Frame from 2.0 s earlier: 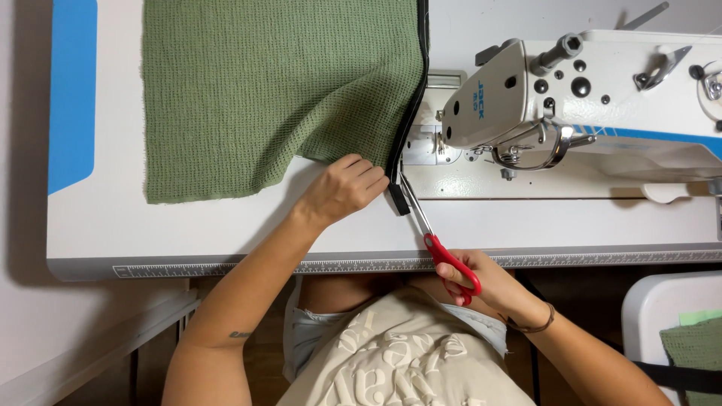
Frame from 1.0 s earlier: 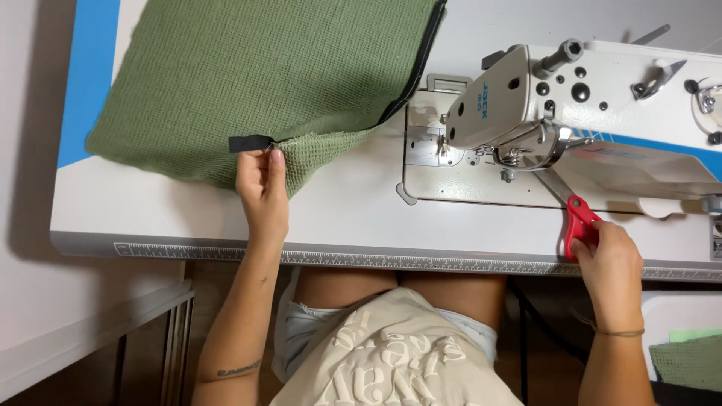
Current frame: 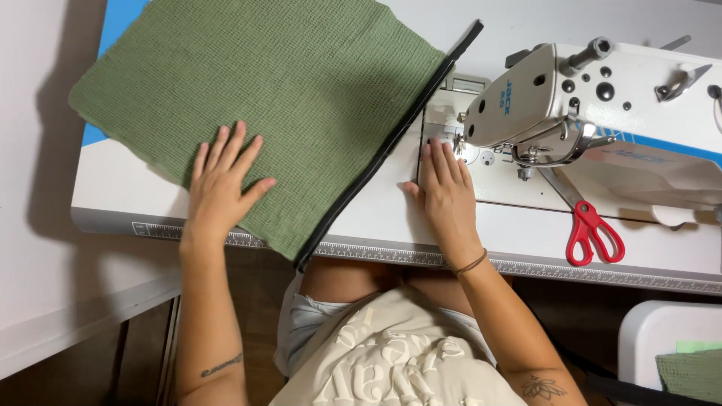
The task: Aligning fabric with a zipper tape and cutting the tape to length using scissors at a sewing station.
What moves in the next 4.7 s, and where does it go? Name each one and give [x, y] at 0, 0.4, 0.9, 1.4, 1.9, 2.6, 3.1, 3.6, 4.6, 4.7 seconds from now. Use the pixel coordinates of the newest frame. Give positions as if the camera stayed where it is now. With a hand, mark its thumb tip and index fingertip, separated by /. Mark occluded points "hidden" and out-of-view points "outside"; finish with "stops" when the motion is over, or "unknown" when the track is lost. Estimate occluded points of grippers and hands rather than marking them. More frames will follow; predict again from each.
red-handled scissors: [583, 212] [583, 212] [583, 212] [583, 215] [582, 234] [397, 214] [392, 197] [437, 239] [421, 228] [421, 227]
green waffle fabric with black zipper tape: [265, 113] [255, 107] stops
left hand: [277, 180]/[262, 139] [331, 184]/[328, 157] [397, 174]/[407, 140] [392, 198]/[400, 178] [376, 133]/[378, 135] [377, 115]/[375, 97] [376, 111]/[374, 99] [397, 132]/[395, 131] [388, 118]/[385, 121] [401, 143]/[392, 132]
right hand: [402, 182]/[425, 147] [372, 176]/[395, 133] [451, 217]/[451, 197] [588, 249]/[598, 237] [581, 265]/[602, 260] [429, 213]/[402, 246] [417, 198]/[402, 227] [462, 249]/[443, 275] [449, 237]/[419, 263] [448, 237]/[419, 263]

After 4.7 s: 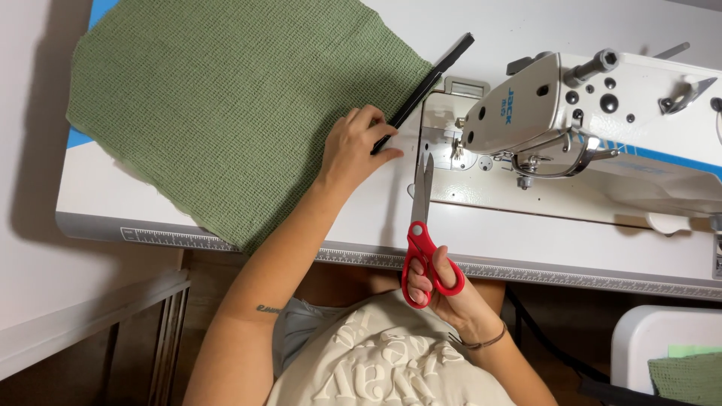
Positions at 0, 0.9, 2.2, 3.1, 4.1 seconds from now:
red-handled scissors: [419, 233] [408, 237] [387, 202] [383, 200] [520, 248]
left hand: [398, 146]/[389, 135] [389, 121]/[386, 115] [352, 100]/[365, 100] [381, 147]/[370, 136] [361, 108]/[358, 116]
right hand: [445, 243]/[415, 269] [435, 245]/[406, 272] [427, 200]/[387, 230] [410, 202]/[389, 230] [505, 274]/[528, 287]

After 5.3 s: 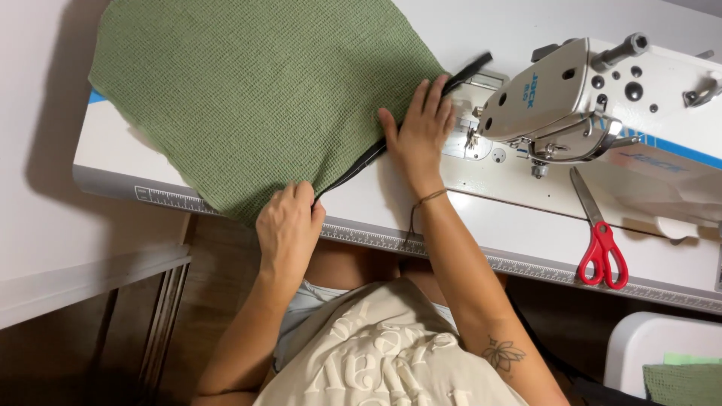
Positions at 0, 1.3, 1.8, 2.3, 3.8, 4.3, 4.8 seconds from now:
green waffle fabric with black zipper tape: [265, 96] [287, 144] [302, 153] [303, 166] [334, 194] [357, 201] [359, 206]
left hand: [316, 205]/[306, 209] [410, 179]/[410, 168] [319, 56]/[297, 52] [442, 129]/[436, 124] [445, 160]/[437, 143] [459, 198]/[464, 172] [456, 253]/[460, 206]
right hand: [380, 112]/[424, 85] [405, 203]/[424, 206] [437, 206]/[433, 207] [440, 230]/[446, 222] [463, 250]/[464, 223] [455, 266]/[466, 232] [460, 197]/[476, 173]

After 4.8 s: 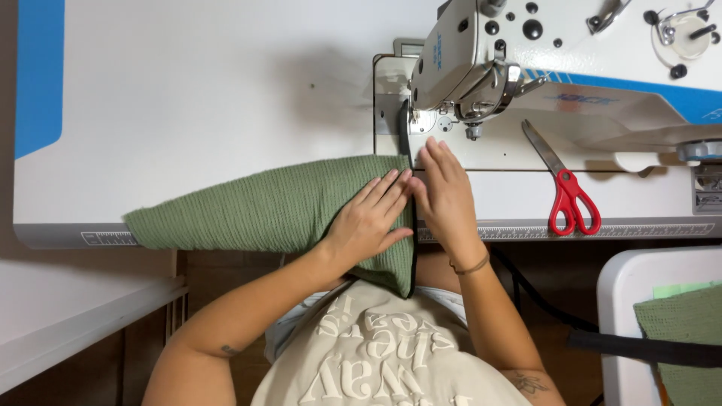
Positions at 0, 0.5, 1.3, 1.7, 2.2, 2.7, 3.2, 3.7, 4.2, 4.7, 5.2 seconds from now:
green waffle fabric with black zipper tape: [299, 209] [302, 217] [314, 204] [315, 202] [314, 204] [311, 202] [310, 198] [309, 195] [309, 193] [296, 192] [295, 194]
left hand: [417, 234]/[411, 186] [389, 241]/[381, 206] [408, 197]/[409, 169] [402, 197]/[400, 163] [410, 202]/[420, 157] [421, 216]/[437, 177] [416, 171]/[418, 129] [418, 117]/[405, 124] [388, 98]/[385, 93] [416, 155]/[416, 127] [417, 168]/[416, 138]
right hand: [407, 177]/[420, 150] [286, 138]/[303, 86] [418, 180]/[409, 156] [419, 177]/[418, 148] [422, 193]/[424, 148] [446, 185]/[450, 152] [427, 136]/[428, 123] [424, 137]/[427, 124] [426, 132]/[427, 128] [422, 137]/[423, 112] [420, 130]/[426, 135]

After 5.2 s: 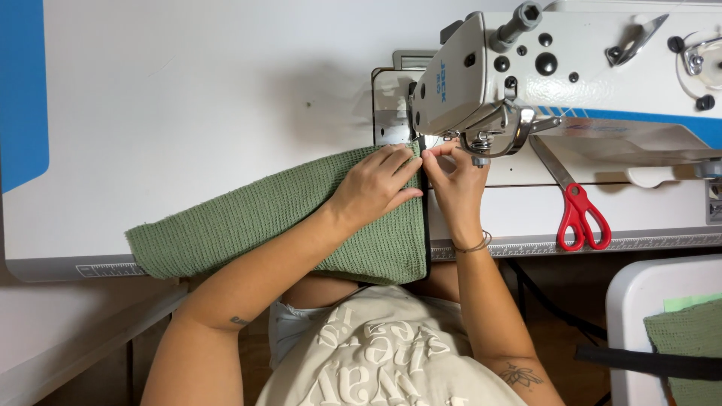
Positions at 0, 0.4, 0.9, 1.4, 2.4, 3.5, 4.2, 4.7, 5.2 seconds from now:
green waffle fabric with black zipper tape: [293, 220] [293, 214] [295, 215] [296, 216] [278, 218] [280, 211] [282, 215] stops
left hand: [420, 189]/[419, 159] [424, 178]/[419, 147] [424, 174]/[421, 144] [424, 176]/[423, 144] [210, 161]/[152, 127] [433, 194]/[427, 148] [433, 184]/[397, 125] [425, 166]/[389, 111] [432, 180]/[422, 142]
right hand: [423, 150]/[429, 155] [425, 145]/[433, 147] [424, 141]/[433, 141] [427, 143]/[438, 142] [437, 295]/[435, 298] [420, 288]/[425, 286] [435, 290]/[437, 288] [432, 290]/[441, 293] [432, 290]/[441, 294]

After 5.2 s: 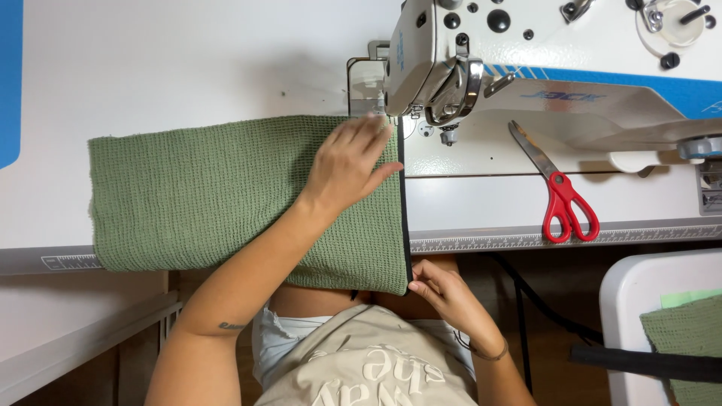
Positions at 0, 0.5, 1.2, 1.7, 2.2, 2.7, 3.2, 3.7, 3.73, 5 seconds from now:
red-handled scissors: [557, 182] [557, 182] [557, 182] [557, 182] [557, 182] [545, 165] stops
green waffle fabric with black zipper tape: [252, 202] [250, 201] [246, 198] [247, 195] [248, 196] [246, 192] [250, 191] [251, 191] [252, 190] [249, 168]
left hand: [403, 165]/[391, 125] [403, 184]/[400, 137] [403, 178]/[398, 134] [405, 179]/[398, 136] [406, 184]/[399, 140] [407, 176]/[401, 132] [403, 169]/[398, 140] [400, 170]/[395, 133] [400, 170]/[396, 133] [392, 132]/[384, 109]
right hand: [409, 283]/[418, 288] [401, 282]/[413, 287] [611, 201]/[631, 164] [616, 206]/[600, 169] [590, 199]/[644, 166] [503, 193]/[519, 173] [408, 211]/[398, 180] [408, 215]/[398, 181] [409, 215]/[398, 181] [405, 179]/[399, 145]

